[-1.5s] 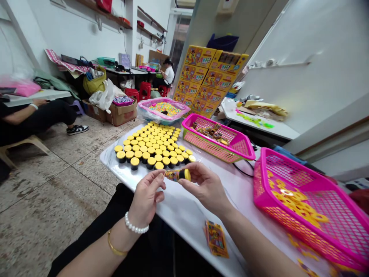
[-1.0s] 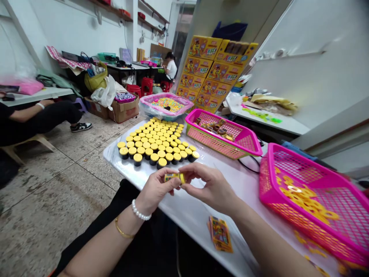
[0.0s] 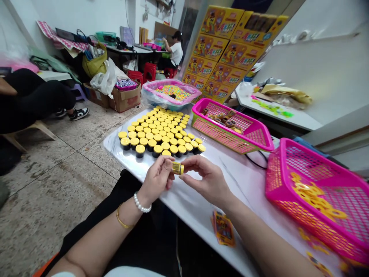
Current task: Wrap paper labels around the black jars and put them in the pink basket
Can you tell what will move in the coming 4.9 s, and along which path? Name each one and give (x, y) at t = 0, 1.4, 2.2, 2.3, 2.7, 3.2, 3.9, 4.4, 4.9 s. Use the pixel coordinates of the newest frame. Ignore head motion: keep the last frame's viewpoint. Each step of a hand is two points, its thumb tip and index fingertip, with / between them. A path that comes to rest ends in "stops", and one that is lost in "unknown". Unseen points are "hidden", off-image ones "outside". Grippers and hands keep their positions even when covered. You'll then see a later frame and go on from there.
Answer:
black jar with yellow lid: (178, 168) (173, 175) (173, 171) (172, 171) (175, 167) hidden hidden hidden hidden
left hand: (173, 161)/(176, 162) (175, 163)/(175, 176) (175, 158)/(175, 176) (175, 159)/(176, 177) (177, 161)/(178, 175) (186, 180)/(182, 175) (190, 184)/(185, 180) (192, 189)/(186, 181) (211, 202)/(209, 196)
right hand: (180, 175)/(183, 167) (178, 178)/(178, 179) (178, 176)/(171, 168) (178, 177)/(171, 168) (174, 176)/(174, 177) (227, 161)/(226, 157) (218, 204)/(218, 208) (215, 215)/(216, 200) (232, 231)/(238, 231)

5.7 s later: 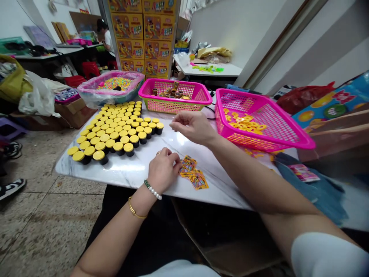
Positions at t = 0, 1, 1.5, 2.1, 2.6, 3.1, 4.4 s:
yellow printed label sleeve: (182, 163) (154, 146) (154, 146) (152, 149) (153, 158) (146, 153) (138, 151)
left hand: (179, 164)/(178, 163) (156, 152)/(152, 155) (155, 150)/(147, 151) (149, 152)/(152, 154) (149, 151)/(150, 157) (143, 150)/(146, 154) (135, 149)/(139, 154)
right hand: (171, 126)/(174, 128) (155, 154)/(161, 160) (155, 147)/(161, 153) (154, 152)/(159, 159) (158, 131)/(162, 135) (162, 130)/(164, 124) unknown

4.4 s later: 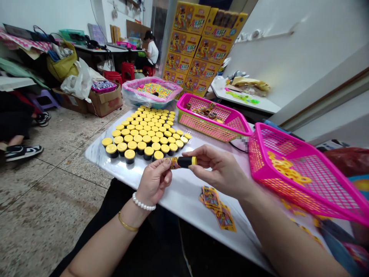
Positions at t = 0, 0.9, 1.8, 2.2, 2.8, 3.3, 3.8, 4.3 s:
black jar with yellow lid: hidden (188, 161) (190, 162) (186, 169) (192, 175) (186, 177) (184, 172) (184, 174)
yellow printed label sleeve: (174, 163) (174, 162) (175, 162) (175, 167) (180, 174) (180, 176) (180, 171) (182, 173)
left hand: (174, 160)/(172, 165) (172, 159)/(169, 164) (172, 158)/(168, 164) (173, 160)/(170, 167) (190, 178)/(186, 170) (197, 180)/(192, 174) (189, 173)/(187, 168) (188, 172)/(186, 172)

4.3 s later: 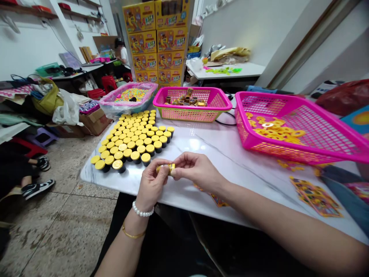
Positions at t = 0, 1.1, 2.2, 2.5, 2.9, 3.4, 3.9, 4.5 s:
black jar with yellow lid: (168, 168) (169, 172) (164, 176) (162, 170) (166, 167) (176, 125) hidden hidden
yellow printed label sleeve: (165, 168) (168, 173) (163, 174) (160, 169) (165, 168) (175, 125) hidden hidden
yellow printed label sleeve: hidden hidden hidden hidden hidden hidden (197, 178) (150, 186)
left hand: (169, 165)/(171, 165) (163, 161)/(167, 172) (158, 160)/(168, 178) (157, 160)/(170, 167) (154, 159)/(167, 162) (149, 161)/(163, 162) (157, 170)/(164, 173) (145, 184)/(154, 190)
right hand: (170, 173)/(174, 167) (171, 179)/(170, 160) (168, 179)/(165, 174) (163, 178)/(159, 165) (164, 174)/(164, 162) (174, 124)/(177, 118) (198, 180)/(200, 177) (157, 185)/(154, 187)

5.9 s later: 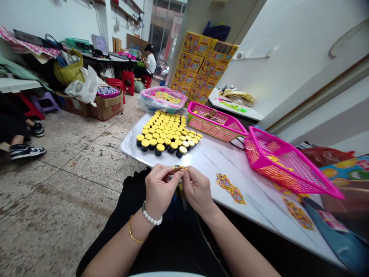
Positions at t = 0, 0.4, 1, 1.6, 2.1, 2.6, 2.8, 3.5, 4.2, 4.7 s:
black jar with yellow lid: (182, 152) (182, 152) (188, 158) (182, 165) (182, 167) (181, 177) (183, 176) (192, 179) (234, 111) hidden
yellow printed label sleeve: (178, 169) (173, 168) (168, 164) (169, 166) (177, 168) (180, 177) (179, 175) (192, 178) (233, 110) hidden
left hand: (181, 171)/(180, 170) (173, 165)/(172, 170) (171, 163)/(168, 165) (169, 163)/(169, 165) (170, 162)/(169, 161) (182, 169)/(182, 173) (186, 171)/(185, 172) (190, 164)/(185, 177) (203, 155)/(200, 159) (213, 167)/(209, 171)
right hand: (183, 169)/(182, 180) (180, 158)/(183, 164) (190, 159)/(188, 154) (181, 167)/(182, 161) (182, 171)/(184, 163) (185, 181)/(184, 171) (186, 182)/(186, 172) (198, 182)/(194, 171) (233, 113)/(233, 109) (224, 177)/(226, 181)

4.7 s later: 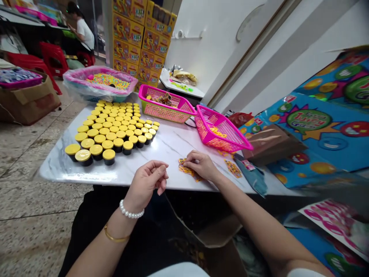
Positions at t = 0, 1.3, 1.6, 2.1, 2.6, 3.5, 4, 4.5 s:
black jar with yellow lid: (109, 156) (109, 156) (109, 156) (109, 156) (116, 160) (125, 171) (124, 176) (133, 174)
yellow printed label sleeve: (184, 164) (138, 183) (126, 180) (113, 177) (98, 179) (108, 176) (110, 178) (118, 177)
left hand: (170, 166)/(168, 168) (134, 184)/(137, 186) (122, 181)/(124, 185) (115, 177)/(115, 180) (93, 174)/(96, 175) (100, 170)/(104, 178) (102, 173)/(108, 179) (108, 171)/(110, 171)
right hand: (184, 164)/(186, 165) (134, 174)/(136, 183) (124, 175)/(132, 185) (118, 167)/(125, 183) (114, 164)/(115, 153) (123, 176)/(125, 165) (121, 183)/(124, 172) (132, 177)/(136, 168)

